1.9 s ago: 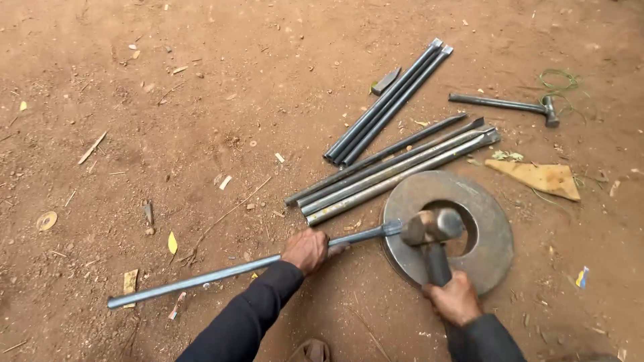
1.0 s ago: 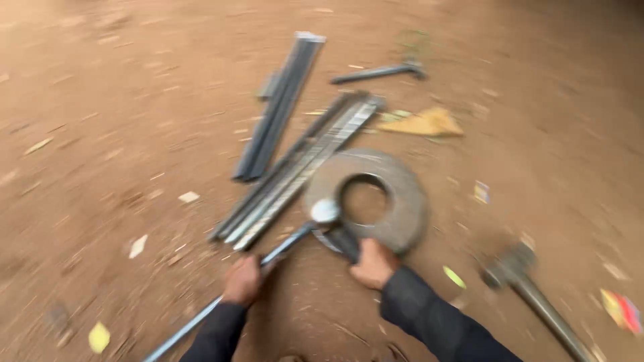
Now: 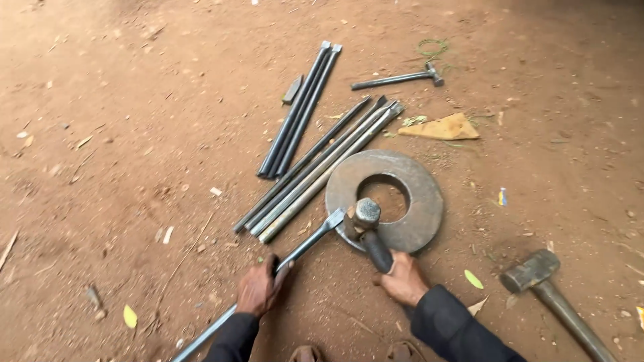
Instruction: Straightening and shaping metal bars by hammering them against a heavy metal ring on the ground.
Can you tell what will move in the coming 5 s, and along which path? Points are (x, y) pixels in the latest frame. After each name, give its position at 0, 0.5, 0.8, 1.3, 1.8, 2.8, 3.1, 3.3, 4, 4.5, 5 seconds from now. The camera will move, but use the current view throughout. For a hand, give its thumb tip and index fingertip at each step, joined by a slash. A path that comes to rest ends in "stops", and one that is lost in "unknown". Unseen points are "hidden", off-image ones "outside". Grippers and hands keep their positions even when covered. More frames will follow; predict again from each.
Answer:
short sledgehammer with black handle: (370, 236) (390, 199) (358, 218) (360, 205) (358, 235) (374, 222) (382, 166) (357, 197) (401, 193) (379, 234) (378, 239)
blue-grey steel bar with flattened tip: (257, 290) (213, 292) (215, 293) (209, 299) (209, 300) (211, 303) (213, 301) (214, 299) (218, 305) (230, 294) (232, 303)
left hand: (287, 268)/(274, 261) (285, 256)/(270, 265) (284, 257)/(269, 266) (285, 257)/(269, 268) (282, 257)/(270, 264) (285, 260)/(265, 268) stops
right hand: (374, 281)/(379, 264) (383, 252)/(387, 225) (370, 252)/(373, 238) (372, 248)/(374, 212) (372, 276)/(376, 260) (375, 258)/(379, 258) (368, 220)/(380, 212) (361, 237)/(367, 229) (394, 242)/(401, 230) (385, 270)/(390, 258) (384, 273)/(388, 260)

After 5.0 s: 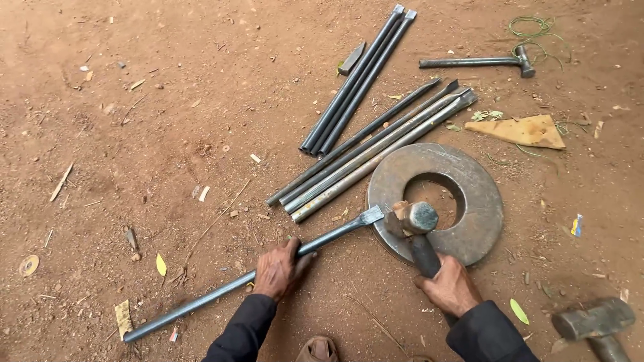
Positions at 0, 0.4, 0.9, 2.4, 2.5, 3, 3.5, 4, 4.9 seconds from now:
short sledgehammer with black handle: (420, 241) (422, 241) (413, 238) (407, 240) (409, 241) (432, 225) (403, 225) (417, 218) (415, 242)
blue-grey steel bar with flattened tip: (257, 274) (256, 273) (254, 275) (245, 264) (246, 262) (245, 263) (243, 262) (251, 269) (242, 264)
left hand: (308, 254)/(295, 249) (312, 251)/(300, 251) (313, 249)/(296, 257) (314, 240)/(296, 242) (312, 238)/(297, 239) (315, 240)/(294, 239) stops
right hand: (420, 280)/(426, 266) (421, 281)/(427, 273) (413, 281)/(421, 268) (416, 279)/(420, 266) (414, 283)/(420, 269) (415, 276)/(429, 263) (406, 266)/(413, 256) (412, 273)/(421, 252) (406, 288)/(413, 285)

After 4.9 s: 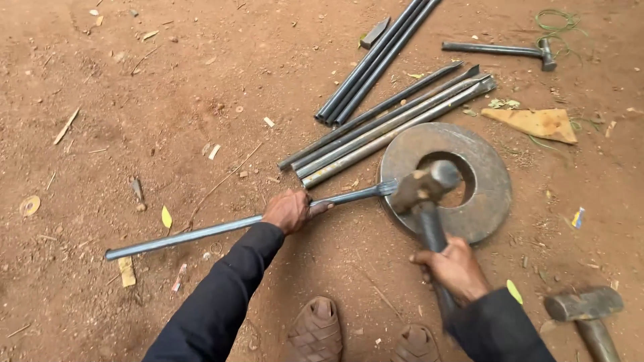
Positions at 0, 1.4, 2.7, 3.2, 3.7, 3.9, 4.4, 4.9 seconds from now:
short sledgehammer with black handle: (428, 211) (485, 164) (429, 214) (476, 190) (432, 210) (462, 197) (417, 188) (428, 223)
blue-grey steel bar with flattened tip: (252, 220) (255, 226) (249, 229) (251, 231) (253, 235) (255, 236) (250, 237) (266, 226)
left hand: (328, 206)/(302, 208) (331, 208)/(306, 215) (330, 210)/(300, 215) (329, 215)/(301, 218) (332, 214)/(303, 219) (333, 215)/(301, 224) (332, 215)/(303, 223) (318, 211)/(306, 206)
right hand: (414, 254)/(420, 253) (452, 210)/(469, 187) (422, 251)/(429, 243) (457, 236)/(472, 223) (427, 255)/(432, 247) (448, 244)/(458, 230) (413, 230)/(422, 226) (426, 261)/(437, 256)

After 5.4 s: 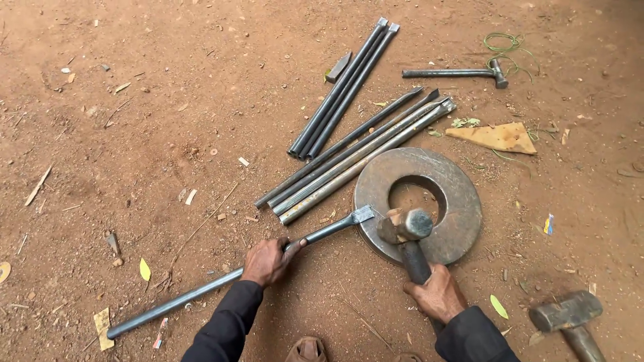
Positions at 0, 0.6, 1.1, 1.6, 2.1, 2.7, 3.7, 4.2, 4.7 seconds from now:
short sledgehammer with black handle: (411, 246) (409, 249) (458, 222) (392, 235) (433, 182) (420, 206) (402, 242) (404, 245) (406, 247)
blue-grey steel bar with flattened tip: (243, 271) (225, 266) (232, 266) (227, 270) (233, 275) (240, 272) (245, 279) stops
left hand: (301, 244)/(290, 248) (304, 239)/(283, 246) (305, 244)/(282, 247) (305, 246)/(282, 250) (306, 249)/(279, 261) (307, 249)/(279, 258) (293, 258)/(277, 253) (289, 254)/(276, 264) (290, 255)/(275, 259)
right hand: (406, 287)/(416, 281) (401, 288)/(409, 278) (423, 260)/(438, 249) (390, 278)/(396, 264) (403, 233)/(420, 221) (410, 250)/(416, 236) (406, 284)/(412, 268) (406, 284)/(412, 263) (406, 285)/(414, 268)

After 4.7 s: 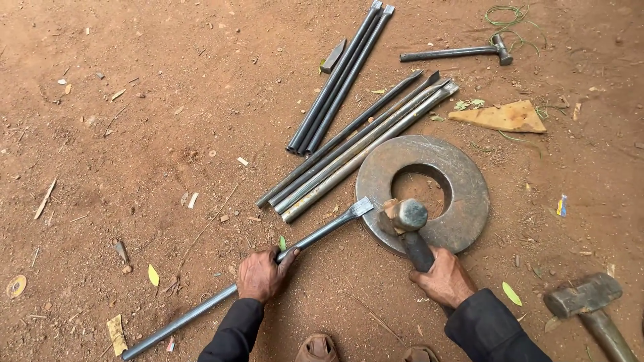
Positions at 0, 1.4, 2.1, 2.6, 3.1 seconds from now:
short sledgehammer with black handle: (412, 237) (412, 238) (414, 239) (422, 204) (405, 208)
blue-grey steel bar with flattened tip: (250, 279) (236, 282) (262, 282) (261, 281) (257, 285)
left hand: (294, 252)/(280, 257) (296, 237)/(280, 260) (309, 252)/(295, 266) (309, 255)/(290, 262) (312, 258)/(289, 268)
right hand: (413, 276)/(421, 258) (414, 275)/(421, 259) (412, 276)/(422, 264) (419, 254)/(427, 224) (406, 252)/(414, 237)

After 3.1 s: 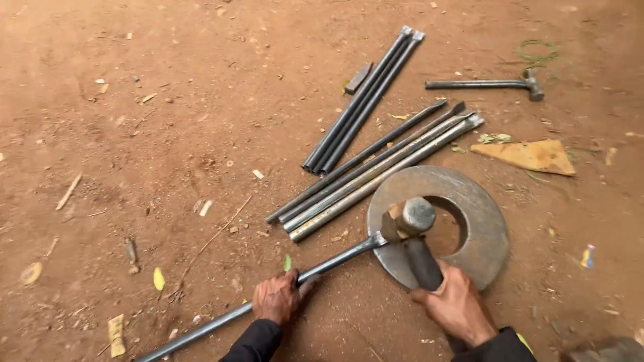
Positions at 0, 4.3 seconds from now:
short sledgehammer with black handle: (417, 244) (417, 288)
blue-grey steel bar with flattened tip: (258, 304) (350, 96)
silver steel bar with flattened tip and yellow marks: (387, 178) (327, 211)
left hand: (317, 283)/(292, 289) (306, 227)/(291, 216)
right hand: (413, 292)/(424, 276) (423, 329)/(429, 301)

